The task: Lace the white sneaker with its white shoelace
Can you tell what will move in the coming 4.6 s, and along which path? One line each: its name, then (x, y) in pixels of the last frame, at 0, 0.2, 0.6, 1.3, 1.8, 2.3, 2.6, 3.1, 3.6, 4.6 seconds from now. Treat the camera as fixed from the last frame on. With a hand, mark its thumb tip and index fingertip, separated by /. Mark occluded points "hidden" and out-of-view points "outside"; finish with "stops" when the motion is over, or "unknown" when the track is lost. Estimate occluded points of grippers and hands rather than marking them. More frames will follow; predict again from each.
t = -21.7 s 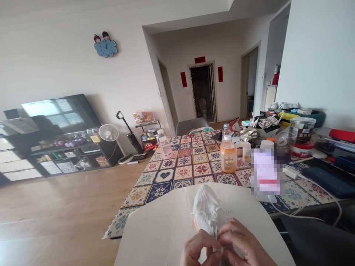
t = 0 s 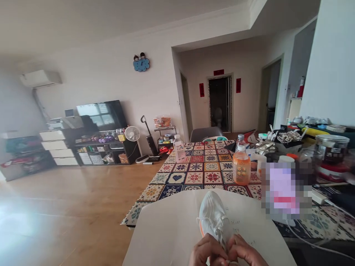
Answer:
white shoelace: (223, 242) (224, 247) (224, 243) (226, 250) (230, 264) (223, 265) outside outside (224, 253) outside
white sneaker: (216, 229) (218, 228) (223, 239) (223, 249) (223, 249) (222, 247) (223, 249) (221, 250) (216, 238) (216, 238)
left hand: (226, 264)/(230, 263) (221, 260)/(225, 262) (226, 248)/(226, 261) (218, 232)/(219, 244) (225, 260)/(221, 257) outside outside outside outside outside

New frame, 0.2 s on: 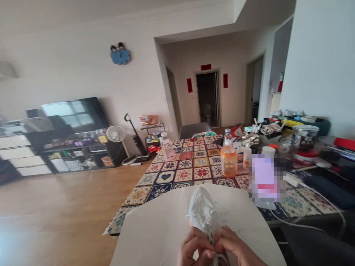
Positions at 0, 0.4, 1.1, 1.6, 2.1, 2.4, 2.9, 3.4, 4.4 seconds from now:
white shoelace: (212, 242) (212, 239) (213, 246) (218, 258) (211, 261) outside outside (211, 251) outside
white sneaker: (206, 225) (210, 236) (212, 244) (211, 246) (210, 243) (211, 245) (209, 247) (203, 236) (203, 236)
left hand: (209, 257)/(214, 256) (214, 244)/(215, 256) (206, 228)/(208, 240) (213, 256)/(210, 253) outside outside outside outside outside
right hand: outside/(216, 263) (218, 259)/outside outside outside unknown

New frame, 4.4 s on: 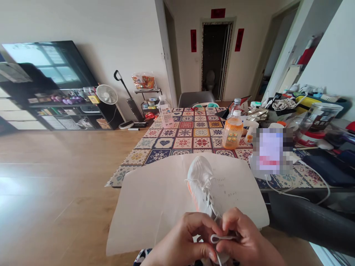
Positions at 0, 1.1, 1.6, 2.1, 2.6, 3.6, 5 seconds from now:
white shoelace: (217, 236) (213, 225) (215, 220) (206, 217) (207, 213) (209, 209) (211, 209)
left hand: (222, 265)/(222, 246) (208, 234)/(204, 224) (221, 242)/(213, 245) (211, 231)/(207, 237) (202, 218)/(200, 222) (180, 194)/(176, 191) (205, 220)/(207, 224)
right hand: (219, 252)/(222, 237) (214, 245)/(209, 239) (215, 221)/(213, 225) (208, 242)/(205, 243) (210, 238)/(200, 232) (261, 230)/(247, 233) (223, 216)/(216, 219)

